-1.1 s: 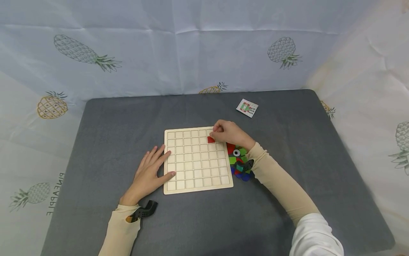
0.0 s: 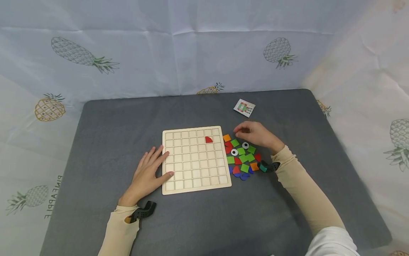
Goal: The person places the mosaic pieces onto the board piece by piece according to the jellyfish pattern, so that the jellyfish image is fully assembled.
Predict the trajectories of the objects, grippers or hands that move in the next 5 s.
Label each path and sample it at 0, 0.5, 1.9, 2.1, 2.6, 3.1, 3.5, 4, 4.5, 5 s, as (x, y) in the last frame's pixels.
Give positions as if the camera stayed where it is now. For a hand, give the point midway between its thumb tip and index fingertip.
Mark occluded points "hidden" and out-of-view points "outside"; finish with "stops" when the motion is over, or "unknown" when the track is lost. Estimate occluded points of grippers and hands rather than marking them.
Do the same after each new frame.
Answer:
green square tile: (235, 143) (235, 143) hidden hidden (235, 143) (231, 130) (222, 123) (205, 129) (201, 139) (201, 141)
right hand: (236, 134) (237, 139) (227, 138) (227, 138) (236, 144) (235, 131) (224, 121) (206, 127) (200, 137) (200, 139)

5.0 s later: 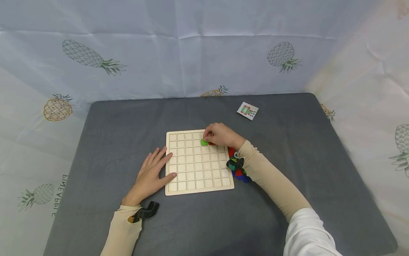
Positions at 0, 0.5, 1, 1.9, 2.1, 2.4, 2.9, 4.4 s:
green square tile: (255, 152) (255, 152) (255, 152) (255, 152) (255, 152) (254, 152) (255, 152) (231, 126)
right hand: (204, 141) (207, 136) (234, 134) (257, 149) (258, 150) (256, 152) (256, 153) (233, 124)

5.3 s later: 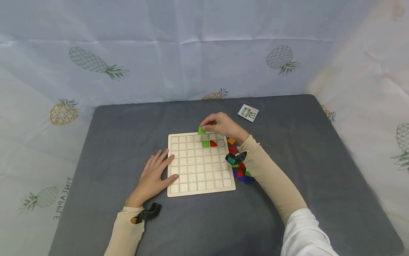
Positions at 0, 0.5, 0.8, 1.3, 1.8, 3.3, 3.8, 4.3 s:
green square tile: (201, 131) (198, 139) (197, 142) stops
right hand: (201, 128) (196, 137) (196, 140) (197, 143) (196, 143) (240, 151) (244, 157) (243, 156)

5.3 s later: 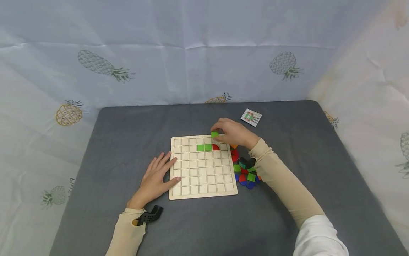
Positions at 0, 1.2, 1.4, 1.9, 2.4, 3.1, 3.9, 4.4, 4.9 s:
green square tile: (215, 134) (193, 146) (192, 147) stops
right hand: (212, 136) (190, 148) (189, 150) (189, 150) (193, 150) (227, 136) (234, 152) stops

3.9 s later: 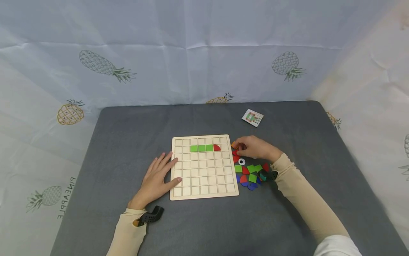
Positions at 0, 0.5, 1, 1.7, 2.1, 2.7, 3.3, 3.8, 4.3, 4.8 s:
red quarter-circle tile: (235, 152) (236, 152) (240, 149) (217, 137) (203, 138) (188, 145) (186, 149) stops
right hand: (236, 152) (236, 155) (237, 153) (218, 135) (204, 137) (189, 143) (185, 146) (185, 148) (186, 147) (188, 142)

